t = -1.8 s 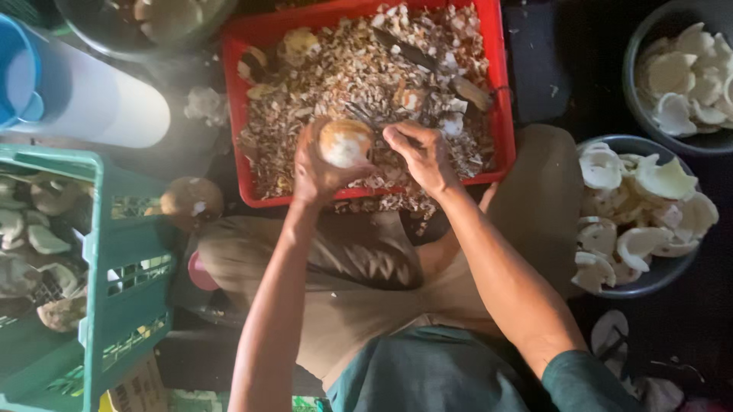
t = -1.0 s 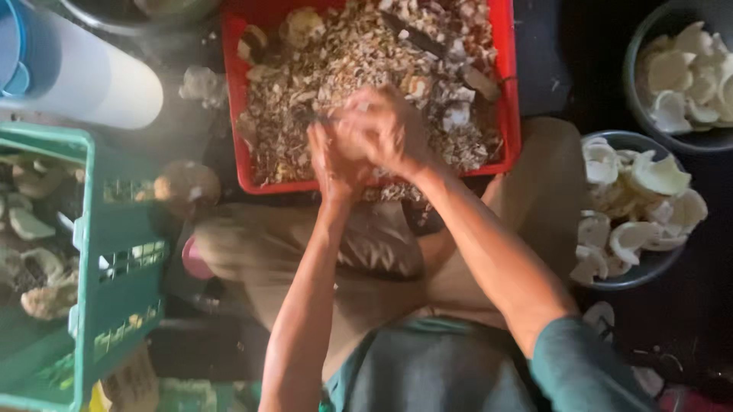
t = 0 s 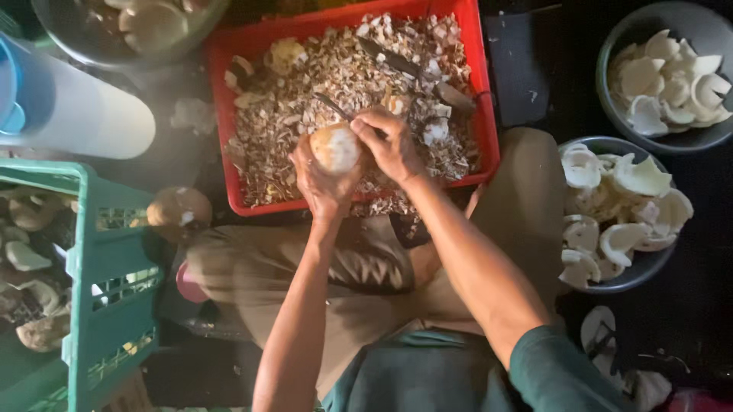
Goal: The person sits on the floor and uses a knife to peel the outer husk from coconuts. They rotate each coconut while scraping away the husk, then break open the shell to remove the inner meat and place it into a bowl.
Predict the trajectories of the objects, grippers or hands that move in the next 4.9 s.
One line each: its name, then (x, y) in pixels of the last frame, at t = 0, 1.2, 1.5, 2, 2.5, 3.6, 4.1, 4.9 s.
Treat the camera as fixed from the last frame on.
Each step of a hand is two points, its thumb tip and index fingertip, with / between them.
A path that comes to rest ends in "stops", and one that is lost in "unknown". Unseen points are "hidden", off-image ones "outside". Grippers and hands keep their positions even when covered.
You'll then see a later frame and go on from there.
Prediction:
small peeling knife: (341, 112) (326, 120) (330, 125) (369, 125) (362, 127) (338, 120) (304, 126) (306, 148)
left hand: (361, 153)/(310, 129) (364, 158)/(331, 130) (355, 167)/(331, 127) (370, 157)/(316, 130) (362, 166)/(311, 120) (360, 167)/(324, 135) (361, 168)/(325, 133) (340, 150)/(312, 127)
right hand: (352, 123)/(350, 121) (343, 133)/(341, 131) (351, 128)/(351, 131) (384, 132)/(380, 132) (377, 136)/(376, 134) (348, 122)/(346, 107) (326, 136)/(321, 131) (331, 143)/(330, 141)

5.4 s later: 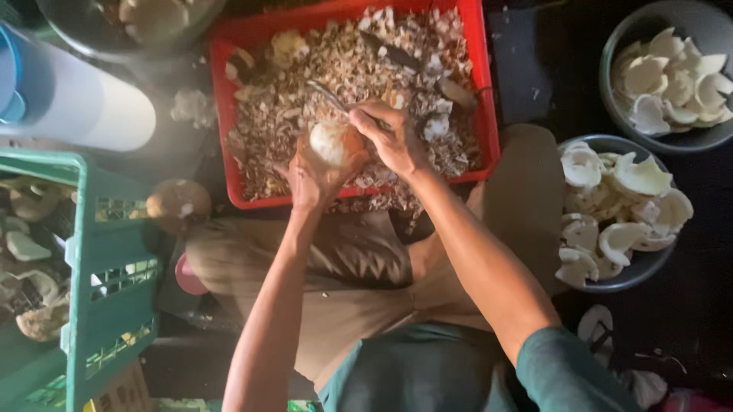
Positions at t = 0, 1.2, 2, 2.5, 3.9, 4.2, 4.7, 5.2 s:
partly peeled coconut: (336, 143) (342, 145) (344, 140) (350, 149) (339, 139) (343, 144) (337, 154) (336, 149)
small peeling knife: (338, 103) (345, 114) (328, 110) (348, 120) (377, 96) (327, 107) (325, 121) (337, 124)
left hand: (366, 157)/(316, 121) (365, 149)/(328, 119) (367, 143)/(333, 117) (361, 144)/(325, 122) (366, 164)/(308, 117) (363, 158)/(327, 118) (360, 163)/(333, 134) (364, 150)/(326, 128)
right hand: (359, 114)/(354, 117) (355, 123)/(353, 118) (341, 128)/(343, 132) (354, 129)/(353, 125) (386, 118)/(383, 131) (336, 128)/(337, 128) (335, 135)/(337, 136) (349, 131)/(344, 122)

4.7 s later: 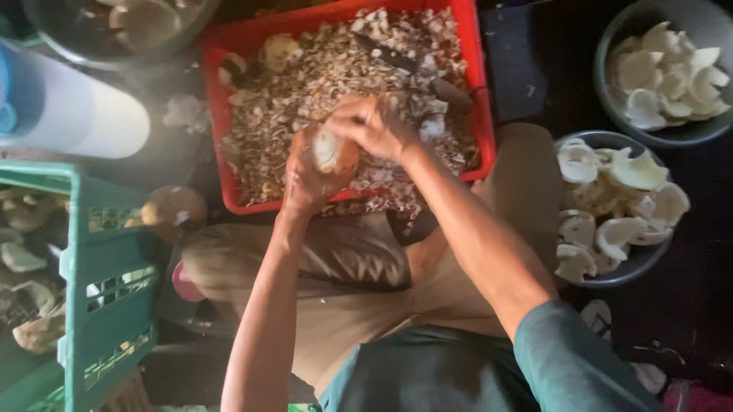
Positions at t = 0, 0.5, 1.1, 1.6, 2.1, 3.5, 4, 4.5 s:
partly peeled coconut: (333, 151) (332, 146) (337, 141) (331, 133) (342, 143) (339, 140) (321, 130) (344, 141)
small peeling knife: (321, 118) (332, 121) (373, 97) (310, 135) (316, 112) (351, 98) (381, 96) (359, 123)
left hand: (357, 160)/(329, 131) (360, 147)/(323, 125) (362, 154)/(329, 114) (361, 140)/(331, 121) (364, 155)/(342, 126) (362, 146)/(316, 106) (349, 141)/(301, 114) (366, 162)/(333, 104)
right hand: (331, 132)/(333, 133) (344, 128)/(340, 119) (385, 113)/(380, 123) (340, 138)/(336, 131) (336, 125)/(341, 134) (370, 116)/(362, 114) (396, 114)/(390, 117) (376, 135)/(375, 135)

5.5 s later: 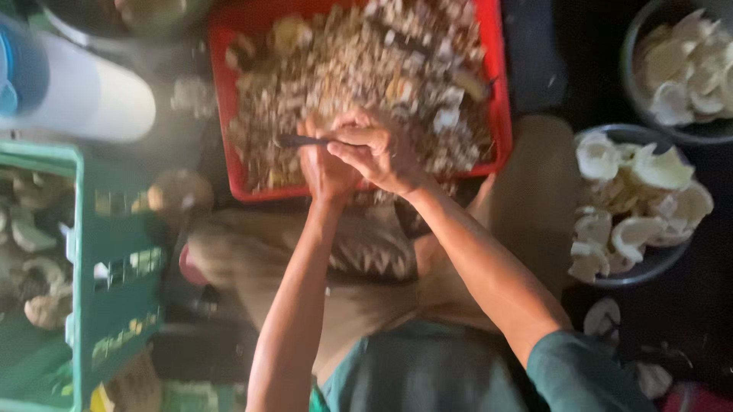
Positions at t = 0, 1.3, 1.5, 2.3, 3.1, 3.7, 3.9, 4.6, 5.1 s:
partly peeled coconut: (334, 147) (339, 139) (345, 143) (345, 116) (337, 135) (332, 138) (337, 144) (339, 127) (340, 130)
small peeling knife: (312, 141) (315, 136) (322, 117) (343, 94) (359, 104) (307, 113) (299, 123) (329, 101) (376, 75)
left hand: (364, 141)/(326, 117) (365, 147)/(324, 106) (371, 143)/(345, 118) (369, 133)/(325, 101) (365, 155)/(325, 112) (365, 140)/(333, 114) (365, 147)/(335, 116) (368, 142)/(339, 115) (364, 150)/(318, 92)
right hand: (341, 141)/(336, 137) (347, 128)/(345, 132) (335, 122)/(338, 121) (367, 128)/(358, 119) (373, 119)/(368, 115) (321, 121)/(317, 118) (328, 116)/(327, 116) (347, 118)/(344, 114) (381, 94)/(379, 107)

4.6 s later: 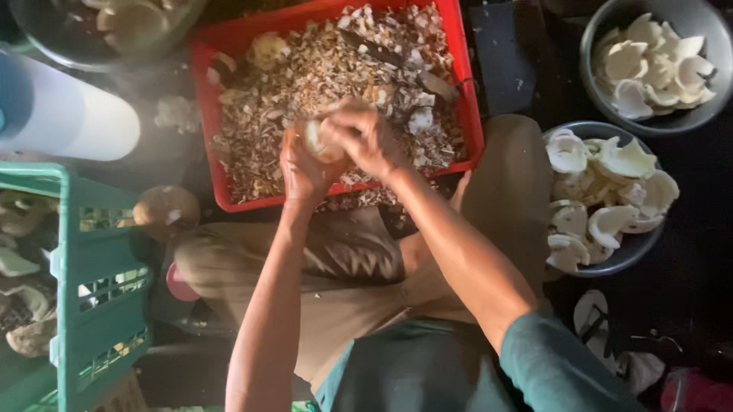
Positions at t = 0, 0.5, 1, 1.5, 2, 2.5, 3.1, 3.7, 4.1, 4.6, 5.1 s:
small peeling knife: (312, 116) (355, 89) (320, 108) (319, 110) (341, 86) (290, 117) (325, 115) (320, 120) (333, 107) (356, 101) (322, 125)
left hand: (352, 152)/(322, 128) (349, 159)/(300, 107) (358, 150)/(325, 116) (349, 145)/(312, 118) (352, 156)/(302, 119) (340, 150)/(313, 128) (348, 154)/(302, 117) (345, 148)/(302, 129) (351, 154)/(305, 127) (354, 162)/(309, 123) (340, 140)/(303, 125)
right hand: (330, 130)/(327, 127) (361, 107)/(360, 119) (328, 118)/(326, 117) (329, 119)/(327, 112) (355, 107)/(346, 109) (312, 128)/(313, 125) (334, 134)/(332, 132) (331, 136)/(331, 136) (355, 120)/(348, 116) (372, 120)/(367, 120) (333, 136)/(330, 125)

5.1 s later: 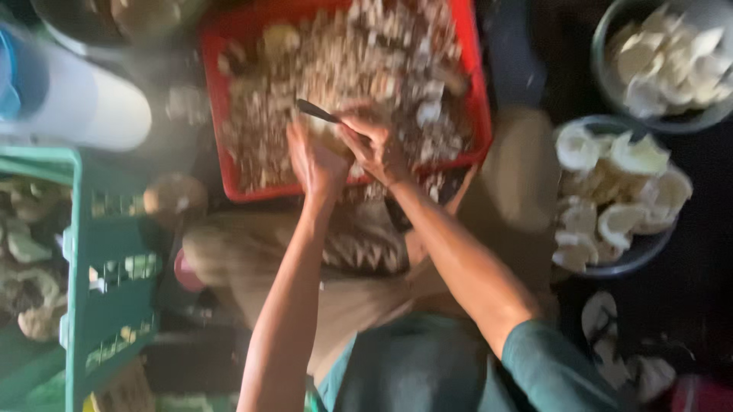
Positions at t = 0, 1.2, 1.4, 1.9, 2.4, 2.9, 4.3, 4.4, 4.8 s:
small peeling knife: (326, 116) (324, 99) (314, 107) (332, 116) (340, 108) (320, 108) (312, 109) (305, 111) (329, 99)
left hand: (345, 132)/(307, 117) (356, 143)/(314, 112) (359, 151)/(322, 118) (358, 149)/(319, 115) (353, 141)/(330, 115) (360, 148)/(330, 116) (348, 135)/(322, 117) (358, 139)/(320, 113) (358, 151)/(330, 113)
right hand: (337, 127)/(334, 115) (333, 115)/(332, 118) (328, 117)/(329, 115) (339, 119)/(338, 115) (352, 120)/(348, 118) (326, 121)/(328, 123) (324, 125)/(326, 124) (326, 121)/(323, 116) (337, 111)/(337, 119)

